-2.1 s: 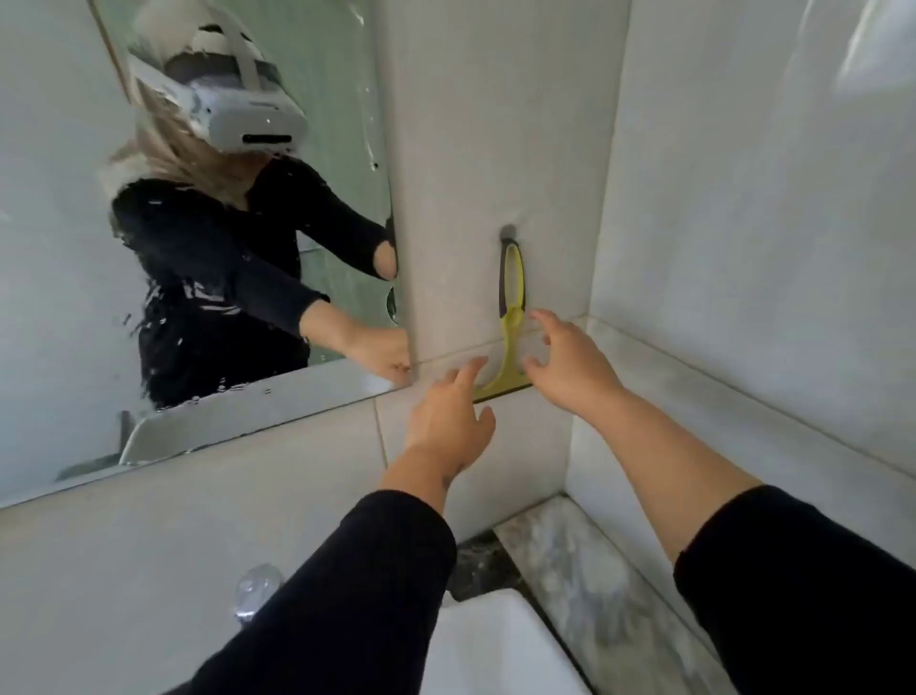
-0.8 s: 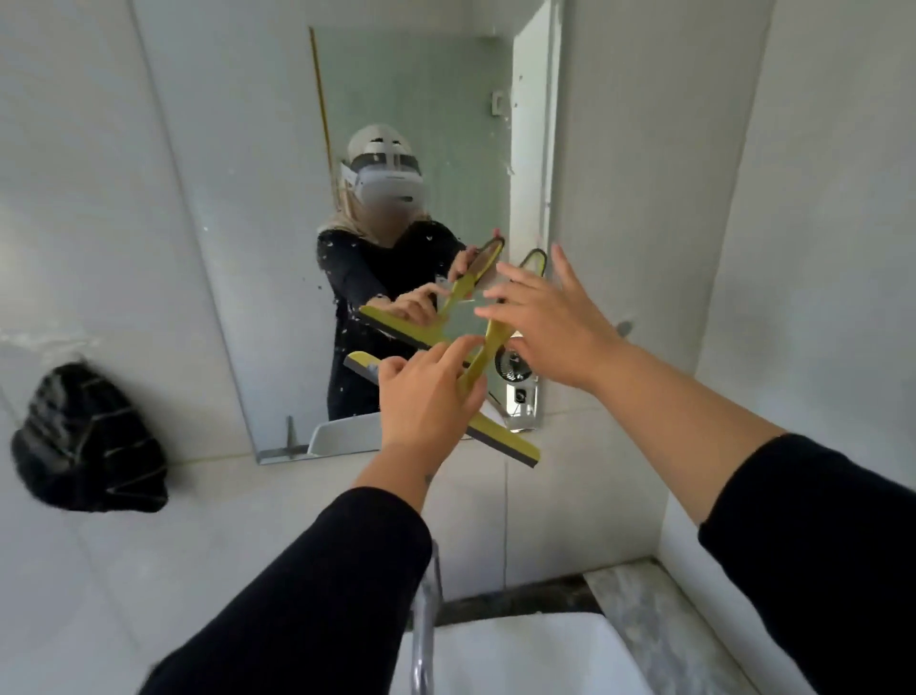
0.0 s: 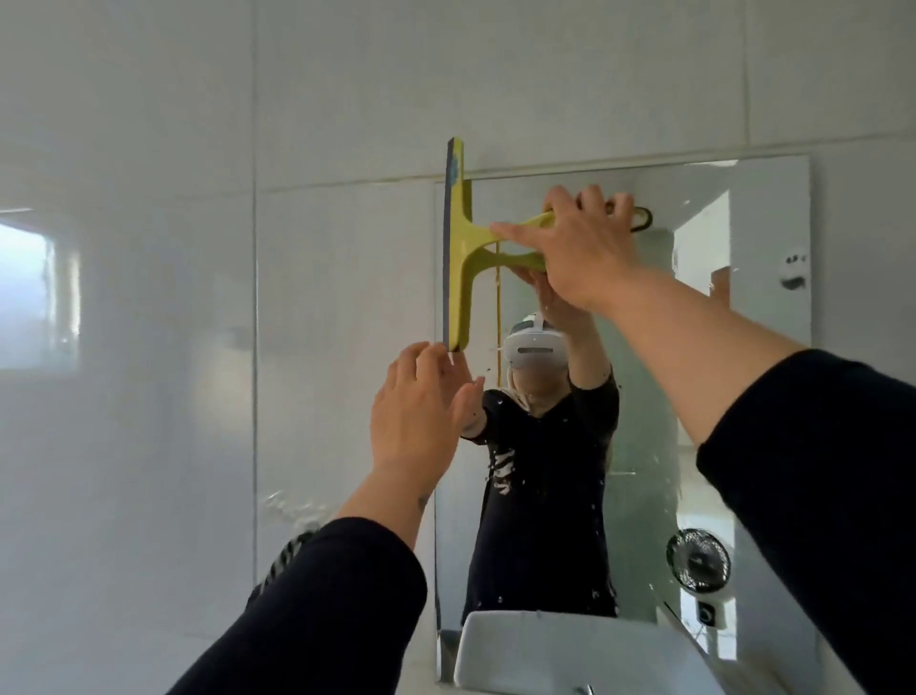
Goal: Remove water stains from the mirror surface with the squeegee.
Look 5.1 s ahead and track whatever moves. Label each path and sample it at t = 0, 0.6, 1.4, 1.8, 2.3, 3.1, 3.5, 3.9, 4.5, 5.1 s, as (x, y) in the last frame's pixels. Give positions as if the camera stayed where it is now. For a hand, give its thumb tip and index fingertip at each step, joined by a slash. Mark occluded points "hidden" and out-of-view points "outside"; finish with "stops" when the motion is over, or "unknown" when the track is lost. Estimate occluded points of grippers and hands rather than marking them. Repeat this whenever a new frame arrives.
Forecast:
yellow squeegee: (487, 234) (516, 220) (706, 219) (757, 233) (705, 279) (535, 331) (603, 338) (699, 329) (739, 392) (605, 419)
left hand: (470, 379)/(443, 348) (505, 395)/(453, 338) (532, 389)/(496, 321) (538, 394)/(494, 322) (540, 387)/(492, 322) (470, 375)/(433, 320) (524, 388)/(488, 333) (541, 397)/(500, 338) (537, 397)/(498, 340) (461, 390)/(441, 347)
right hand: (536, 235)/(489, 204) (563, 219)/(523, 193) (763, 234)/(721, 203) (777, 268)/(760, 231) (696, 309)/(711, 273) (551, 371)/(539, 325) (645, 369)/(615, 329) (749, 366)/(709, 325) (731, 438)/(732, 392) (580, 464)/(601, 418)

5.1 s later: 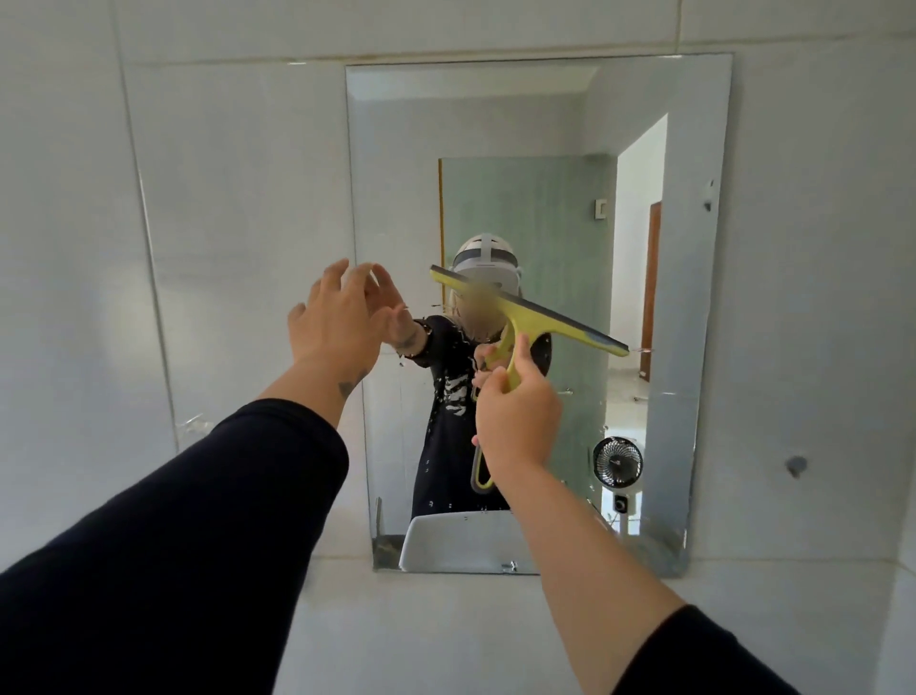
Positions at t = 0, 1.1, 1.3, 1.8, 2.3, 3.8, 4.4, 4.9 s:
yellow squeegee: (524, 327) (503, 343) (550, 343) (639, 381) (582, 419) (598, 447) (631, 508) (533, 522)
left hand: (383, 303)/(362, 258) (426, 358)/(408, 319) (453, 374)/(433, 331) (443, 400)/(428, 336) (427, 389)/(421, 333) (458, 468)/(460, 399) (459, 472)/(464, 408) (398, 481)/(400, 420)
right hand: (498, 369)/(521, 326) (548, 389)/(506, 342) (591, 390)/(554, 343) (654, 430)/(639, 382) (571, 472)/(577, 418) (639, 502)/(602, 440) (640, 569)/(632, 510) (530, 573)/(534, 522)

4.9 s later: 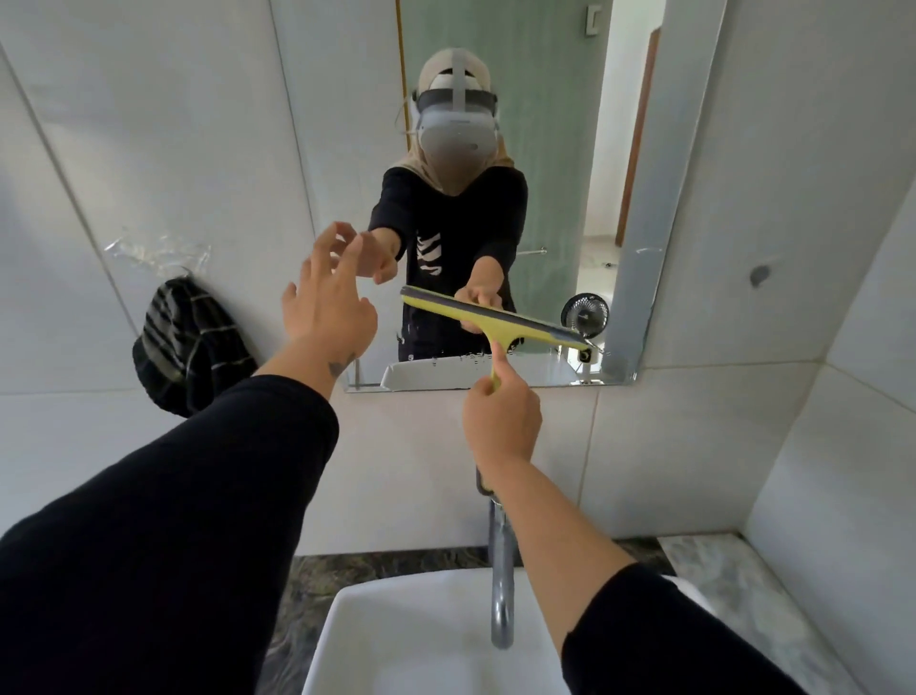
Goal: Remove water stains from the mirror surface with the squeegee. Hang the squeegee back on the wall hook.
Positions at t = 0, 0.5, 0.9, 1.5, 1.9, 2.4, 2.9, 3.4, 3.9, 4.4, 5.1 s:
yellow squeegee: (498, 332) (420, 354) (427, 367) (531, 366) (580, 388) (607, 434) (690, 498) (699, 448) (731, 403) (738, 380) (741, 371)
left hand: (359, 300)/(355, 236) (341, 316)/(335, 251) (371, 375)/(362, 310) (427, 389)/(421, 322) (430, 391)/(422, 324) (492, 412)/(485, 350) (654, 416)/(653, 360) (622, 378)/(600, 341) (639, 408)/(635, 381) (651, 429)/(657, 390) (556, 415)/(563, 402)
right hand: (494, 376)/(498, 334) (433, 393)/(430, 345) (478, 412)/(444, 358) (567, 401)/(541, 363) (595, 430)/(581, 387) (623, 470)/(607, 429) (721, 495)/(677, 476) (730, 403)/(891, 355) (742, 339)/(800, 297) (735, 330)/(766, 281) (593, 397)/(594, 373)

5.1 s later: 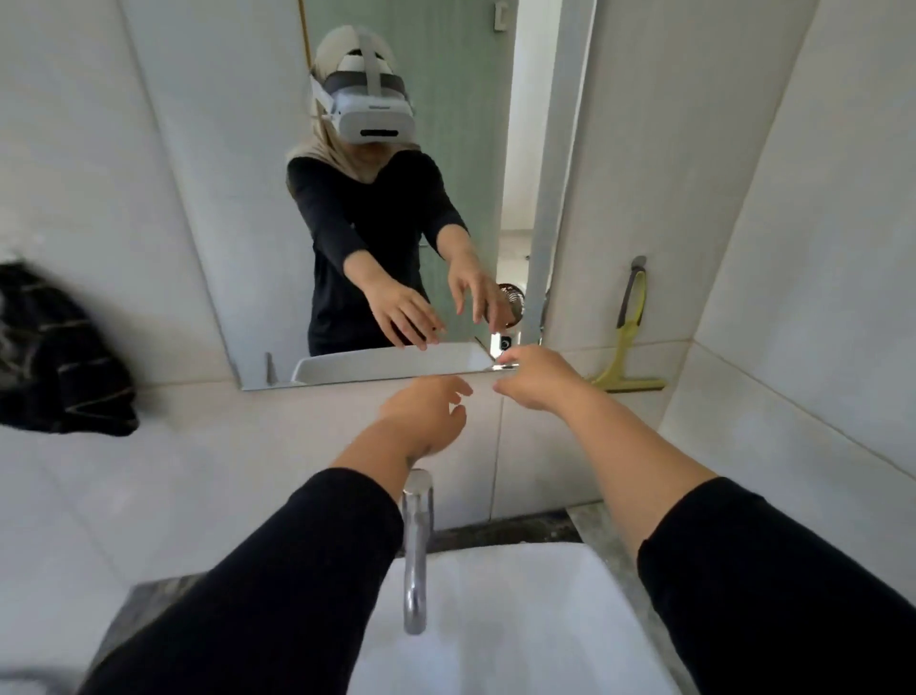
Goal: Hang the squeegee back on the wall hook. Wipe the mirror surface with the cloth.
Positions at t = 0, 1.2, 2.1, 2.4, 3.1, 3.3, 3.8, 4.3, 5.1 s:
black striped cloth: (57, 358) (14, 346) outside outside outside outside outside outside outside
left hand: (460, 402)/(468, 388) (27, 333)/outside outside outside outside outside outside outside (269, 79)/(223, 2)
right hand: (495, 382)/(497, 359) (12, 296)/(11, 243) outside outside outside outside outside outside outside

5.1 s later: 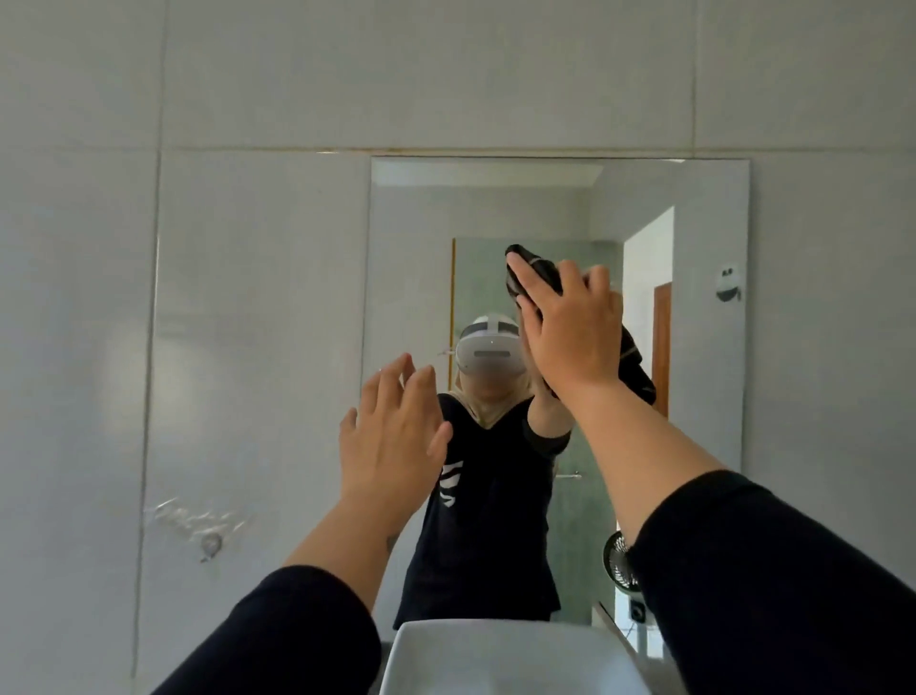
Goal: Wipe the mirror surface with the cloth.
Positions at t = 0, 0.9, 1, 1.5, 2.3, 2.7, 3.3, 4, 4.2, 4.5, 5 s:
black striped cloth: (580, 322) (687, 358) (649, 346) (410, 339) (636, 393) (695, 461) (459, 458) (667, 464) (712, 502) (618, 506) (438, 551)
left hand: (453, 418)/(431, 369) (459, 424)/(439, 370) (442, 420)/(422, 366) (348, 437)/(313, 375) (469, 453)/(460, 389) (477, 448)/(467, 399) (379, 405)/(400, 340) (426, 422)/(431, 354) (418, 424)/(429, 355) (429, 420)/(432, 354) (432, 422)/(434, 353)
right hand: (531, 295)/(524, 252) (683, 316)/(705, 279) (634, 308)/(653, 269) (384, 343)/(380, 294) (605, 358)/(611, 316) (702, 414)/(732, 382) (413, 451)/(405, 400) (641, 429)/(660, 395) (699, 463)/(725, 430) (589, 469)/(605, 431) (393, 558)/(366, 509)

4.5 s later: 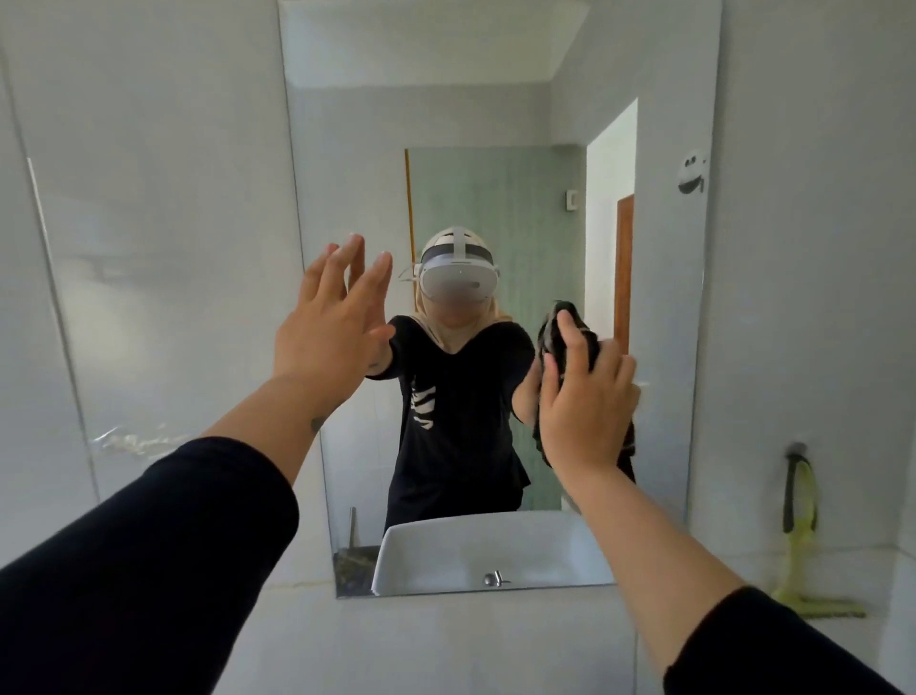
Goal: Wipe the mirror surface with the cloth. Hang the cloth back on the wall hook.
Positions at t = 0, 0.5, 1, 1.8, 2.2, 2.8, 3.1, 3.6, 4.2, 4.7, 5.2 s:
black striped cloth: (580, 387) (406, 448) (478, 445) (644, 478) (455, 511) (499, 523) (600, 534) (618, 559) (377, 612) (161, 563) (175, 546)
left hand: (384, 320)/(380, 247) (388, 321)/(382, 245) (387, 366)/(378, 312) (373, 436)/(364, 372) (382, 431)/(366, 368) (379, 459)/(367, 409) (378, 536)/(370, 482) (380, 538)/(370, 485) (283, 599)/(282, 553) (118, 523)/(142, 498) (130, 540)/(150, 483)
right hand: (551, 355)/(566, 316) (362, 460)/(328, 415) (441, 430)/(427, 386) (641, 439)/(666, 407) (408, 493)/(409, 447) (460, 505)/(458, 463) (581, 510)/(598, 469) (602, 528)/(625, 493) (338, 623)/(319, 561) (161, 510)/(163, 460) (192, 526)/(189, 471)

